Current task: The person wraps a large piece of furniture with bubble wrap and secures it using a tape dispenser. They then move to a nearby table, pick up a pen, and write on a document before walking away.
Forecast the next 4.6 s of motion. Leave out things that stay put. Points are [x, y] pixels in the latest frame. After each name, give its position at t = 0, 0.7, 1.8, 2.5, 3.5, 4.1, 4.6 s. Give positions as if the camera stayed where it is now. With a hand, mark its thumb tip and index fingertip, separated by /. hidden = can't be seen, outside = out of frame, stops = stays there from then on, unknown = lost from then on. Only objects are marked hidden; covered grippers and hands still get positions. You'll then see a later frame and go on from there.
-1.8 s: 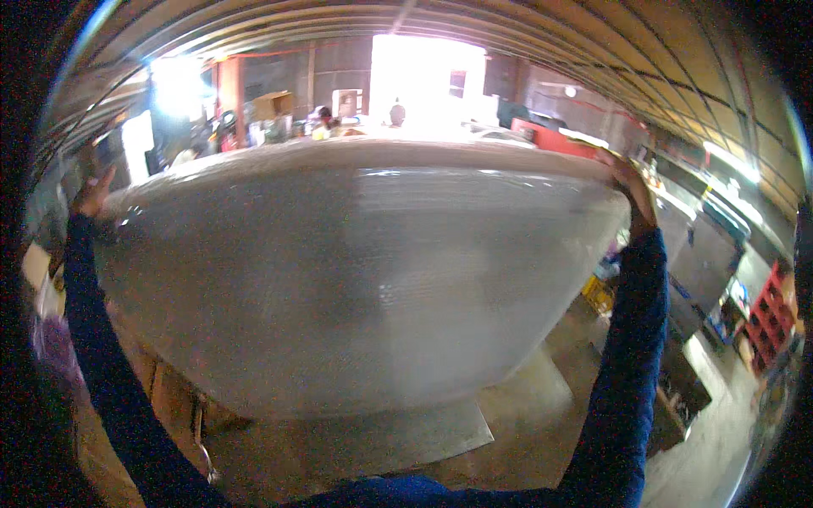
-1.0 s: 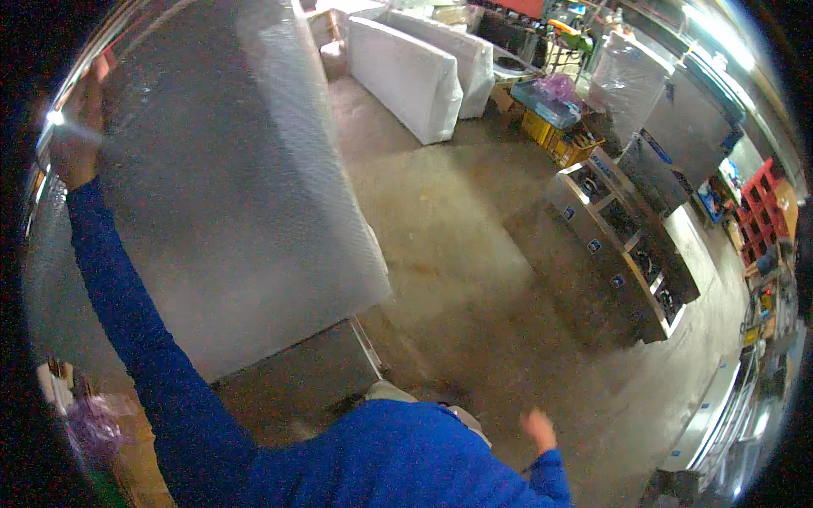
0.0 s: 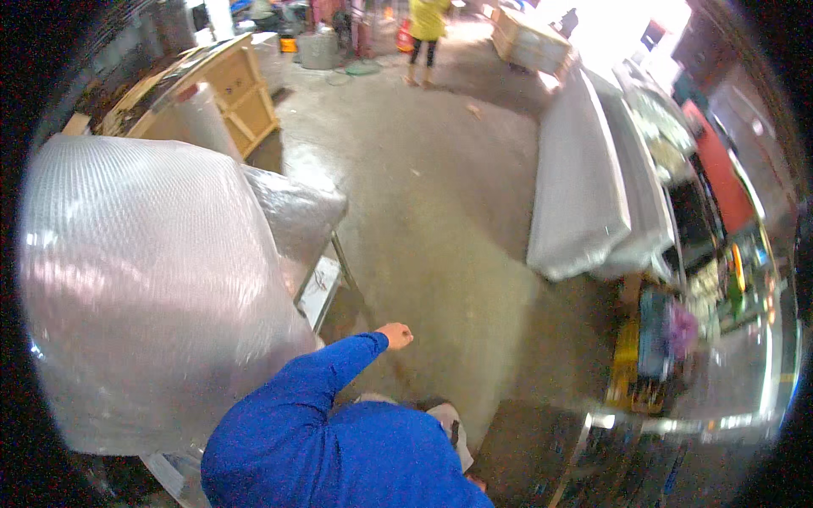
left hand: [413, 339]/[408, 337] [381, 267]/[379, 276] [313, 140]/[315, 147] [241, 115]/[241, 120] [245, 43]/[247, 44] [263, 59]/[264, 60] [257, 61]/[259, 61]
right hand: [460, 465]/[464, 468] [512, 177]/[515, 179] [381, 93]/[385, 97] [299, 95]/[302, 99] [263, 26]/[262, 28] [204, 58]/[204, 62] [200, 56]/[197, 58]

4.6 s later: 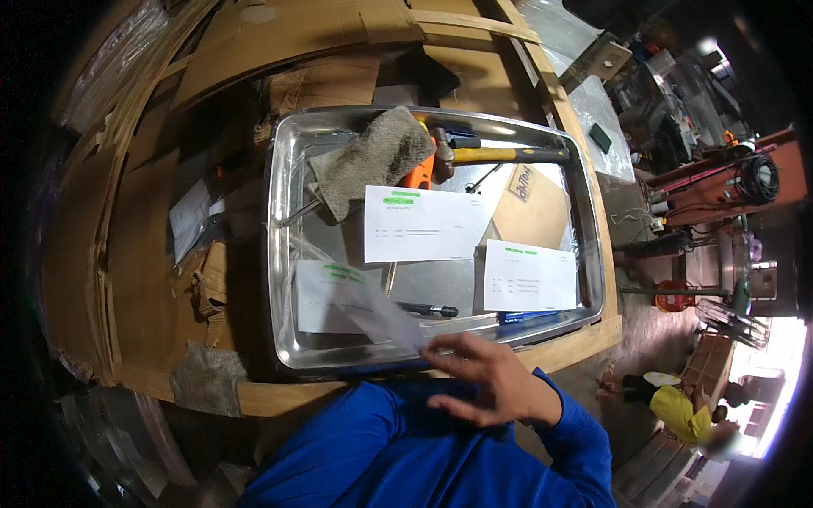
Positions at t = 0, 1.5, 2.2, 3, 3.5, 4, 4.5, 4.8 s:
white paper document with green highlighting: [360, 305] [659, 311] [663, 222] [528, 279] [553, 275] [560, 267] [523, 260] [528, 261]
black pen: hidden hidden hidden hidden [440, 172] [580, 98] [521, 181] [514, 175]
left hand: [518, 425]/[524, 419] [668, 346]/[665, 342] [665, 243]/[658, 215] [535, 261]/[512, 267] [547, 259]/[528, 268] [549, 250]/[525, 244] [519, 246]/[480, 235] [523, 245]/[507, 228]
right hand: [440, 402]/[431, 364] [666, 336]/[672, 327] [667, 226]/[669, 219] [468, 189]/[463, 176] [465, 171]/[453, 156] [578, 72]/[565, 98] [519, 184]/[517, 186] [513, 204]/[516, 190]

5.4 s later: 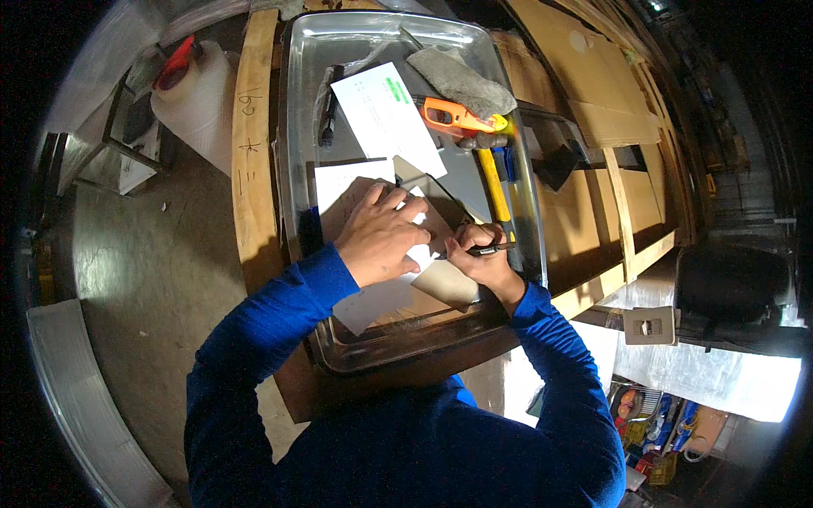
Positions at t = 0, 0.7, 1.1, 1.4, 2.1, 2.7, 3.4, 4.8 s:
black pen: [479, 250] [474, 250] [472, 248] [473, 248] [473, 248] [474, 247] [475, 247] [475, 222]
left hand: [412, 267]/[420, 242] [411, 266]/[419, 240] [410, 267]/[418, 241] [412, 268]/[419, 241] [411, 266]/[420, 240] [411, 267]/[420, 241] [411, 267]/[420, 241] [408, 263]/[426, 198]
right hand: [445, 241]/[467, 252] [438, 244]/[464, 253] [440, 240]/[468, 250] [440, 241]/[469, 251] [444, 239]/[468, 249] [445, 244]/[461, 250] [449, 239]/[455, 246] [452, 227]/[467, 235]

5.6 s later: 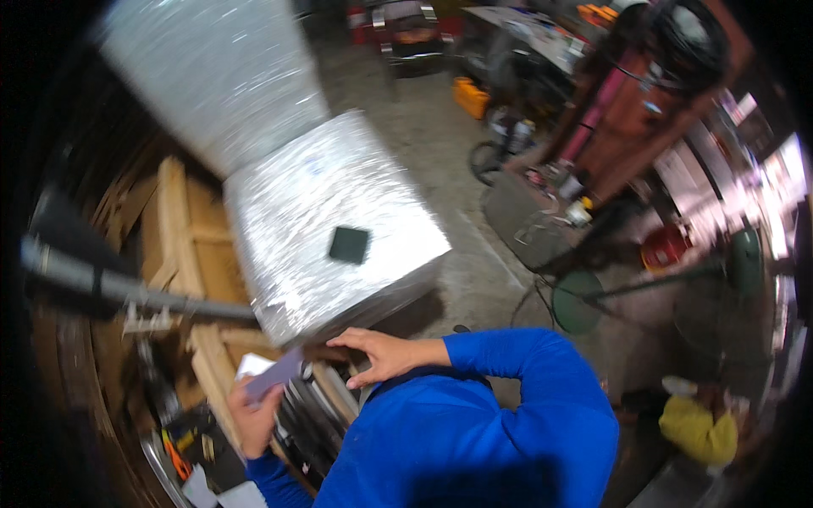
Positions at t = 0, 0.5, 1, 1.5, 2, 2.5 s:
white paper document with green highlighting: [269, 375] [491, 246] [471, 124] [419, 55] [378, 28] [371, 17]
black pen: [387, 349] [520, 252] hidden hidden hidden hidden
left hand: [278, 390]/[262, 379] [473, 256]/[470, 256] [449, 69]/[450, 74] outside outside outside
right hand: [352, 385]/[331, 345] [502, 244]/[498, 243] [477, 127]/[479, 137] [426, 51]/[427, 56] [383, 23]/[386, 26] [370, 18]/[374, 20]

